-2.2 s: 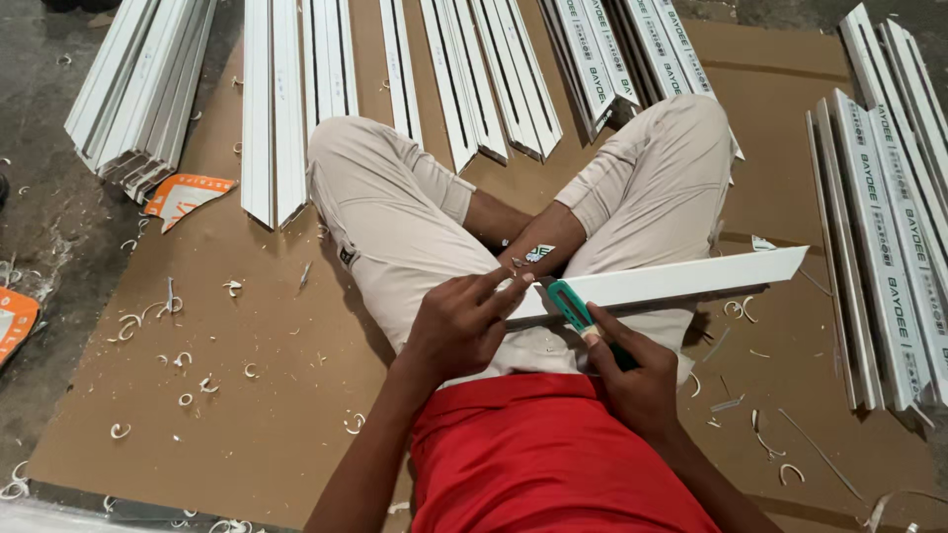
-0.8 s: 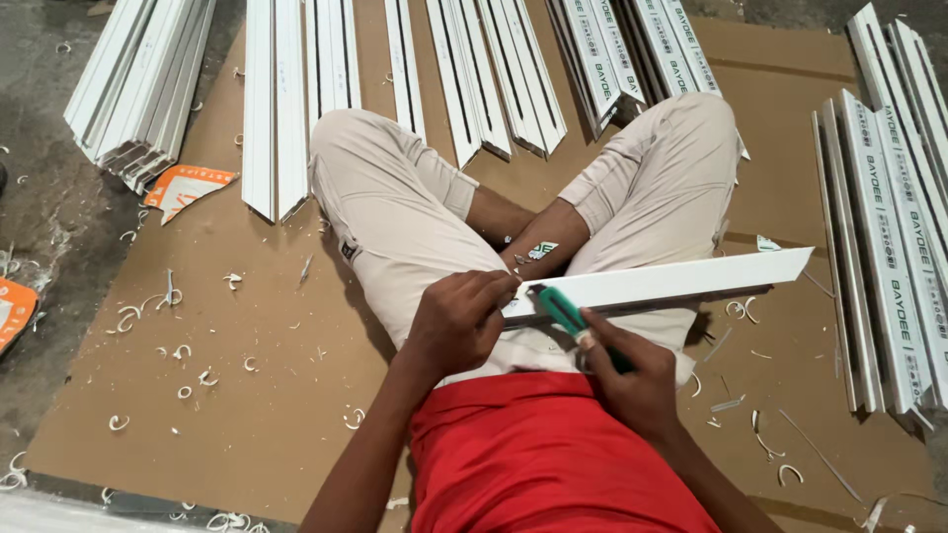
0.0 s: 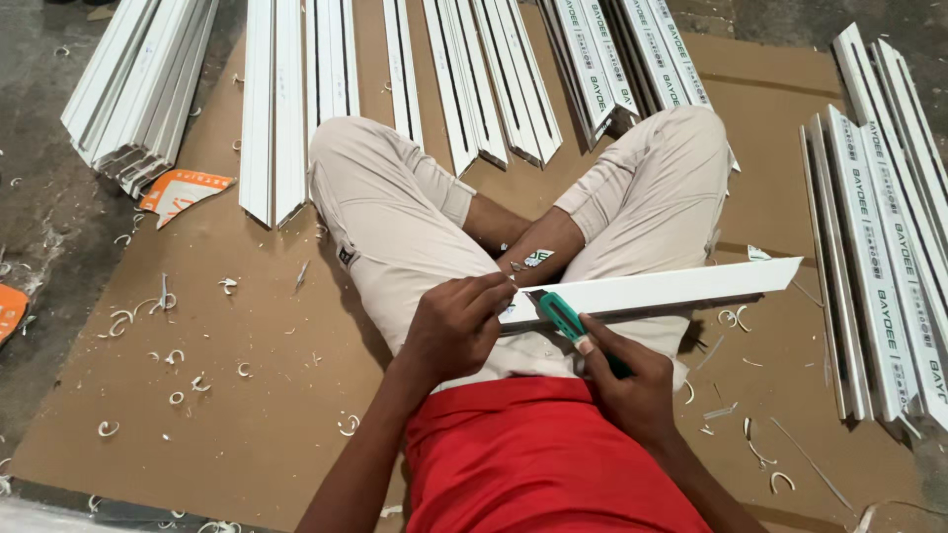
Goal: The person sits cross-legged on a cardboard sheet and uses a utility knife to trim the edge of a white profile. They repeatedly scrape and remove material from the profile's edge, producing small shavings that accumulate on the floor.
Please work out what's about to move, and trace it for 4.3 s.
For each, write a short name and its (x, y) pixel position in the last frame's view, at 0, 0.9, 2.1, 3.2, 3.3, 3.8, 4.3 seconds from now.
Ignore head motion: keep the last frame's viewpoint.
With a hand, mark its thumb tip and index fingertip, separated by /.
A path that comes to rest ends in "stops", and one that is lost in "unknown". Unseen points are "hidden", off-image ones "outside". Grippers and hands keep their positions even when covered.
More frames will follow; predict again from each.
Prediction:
green utility knife: (572, 326) (565, 328) (570, 327) (574, 330) (573, 336) (568, 334) (556, 342)
left hand: (497, 313)/(509, 289) (499, 312)/(510, 287) (489, 291)/(490, 289) (465, 268)/(468, 245) (487, 289)/(488, 266) (497, 311)/(500, 290) (500, 311)/(502, 287)
right hand: (586, 343)/(588, 312) (579, 345)/(581, 315) (583, 349)/(585, 317) (590, 349)/(590, 320) (588, 352)/(588, 322) (582, 354)/(579, 323) (579, 359)/(574, 327)

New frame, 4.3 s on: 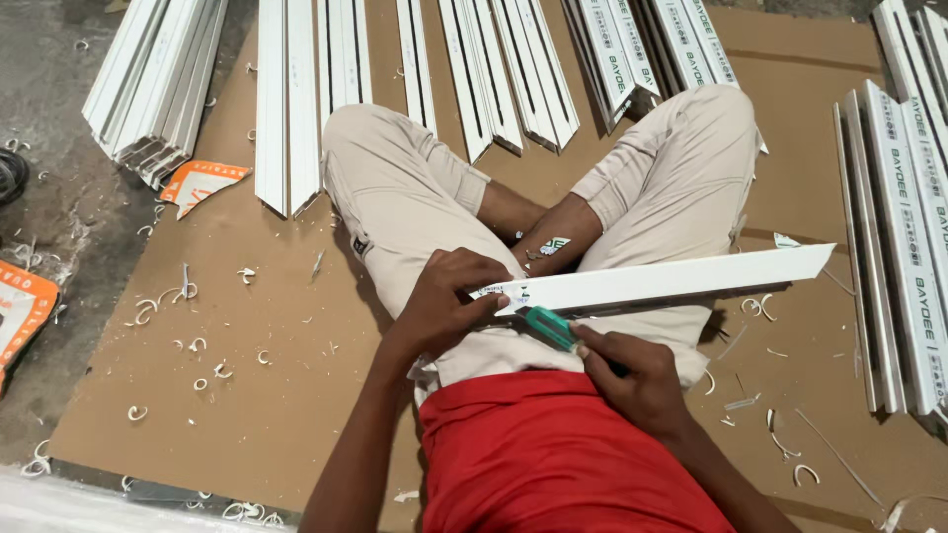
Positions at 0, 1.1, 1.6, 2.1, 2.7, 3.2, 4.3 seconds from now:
green utility knife: (561, 335) (578, 323) (569, 327) (565, 326) (582, 327) (592, 317) (596, 315)
left hand: (503, 303)/(506, 279) (493, 311)/(507, 303) (484, 296)/(493, 286) (483, 298)/(493, 287) (496, 321)/(521, 302) (496, 322)/(515, 305) (489, 314)/(491, 308)
right hand: (585, 352)/(581, 320) (597, 342)/(596, 312) (586, 346)/(583, 314) (584, 351)/(578, 320) (602, 339)/(598, 310) (610, 342)/(609, 316) (613, 337)/(612, 312)

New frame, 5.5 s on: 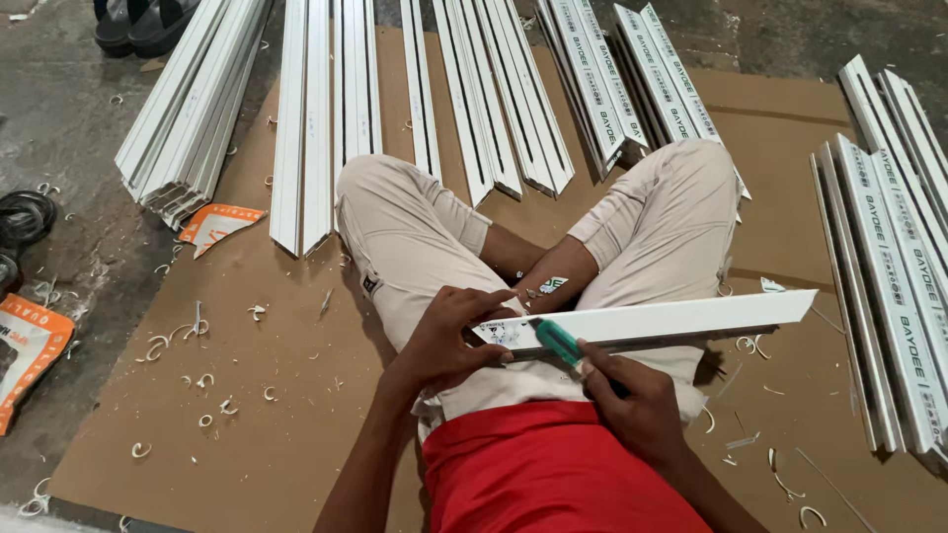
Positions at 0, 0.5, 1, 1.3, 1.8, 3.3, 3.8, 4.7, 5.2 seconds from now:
green utility knife: (570, 352) (571, 350) (565, 354) (571, 351) (559, 359) (594, 347) (592, 346) (571, 356) (560, 358)
left hand: (507, 359)/(510, 291) (507, 359)/(511, 291) (506, 358)/(510, 290) (507, 358)/(509, 293) (508, 359)/(511, 293) (519, 357)/(528, 324) (515, 360)/(520, 332) (489, 321)/(497, 302) (486, 324)/(493, 287)
right hand: (583, 372)/(579, 341) (587, 370)/(585, 340) (586, 374)/(580, 343) (588, 374)/(584, 340) (581, 378)/(578, 345) (608, 368)/(608, 341) (609, 367)/(608, 339) (592, 370)/(588, 342) (583, 373)/(576, 343)

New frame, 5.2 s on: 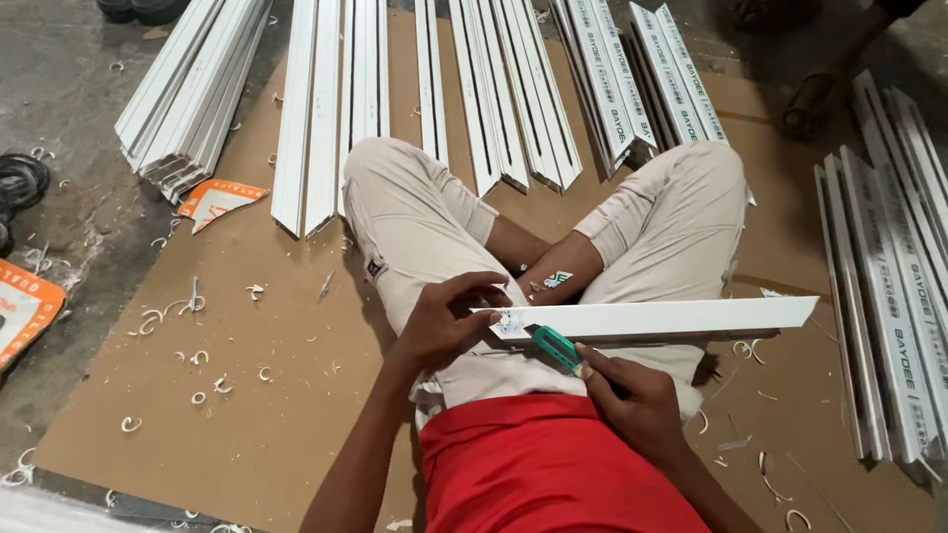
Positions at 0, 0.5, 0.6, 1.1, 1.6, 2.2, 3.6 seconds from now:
green utility knife: (566, 355) (559, 355) (560, 359) (579, 352) (600, 345) (574, 346) (590, 349)
white mitre-cut profile: (649, 320) (629, 321) (624, 327) (565, 356) (644, 322) stops
left hand: (495, 317)/(503, 280) (490, 318)/(500, 282) (491, 322)/(504, 285) (483, 347)/(484, 306) (517, 340)/(531, 270) (501, 327)/(521, 267) (528, 341)/(532, 281)
right hand: (588, 371)/(583, 340) (584, 373)/(579, 349) (580, 376)/(575, 353) (600, 360)/(595, 341) (602, 370)/(600, 348) (592, 368)/(587, 337) (611, 371)/(610, 344)

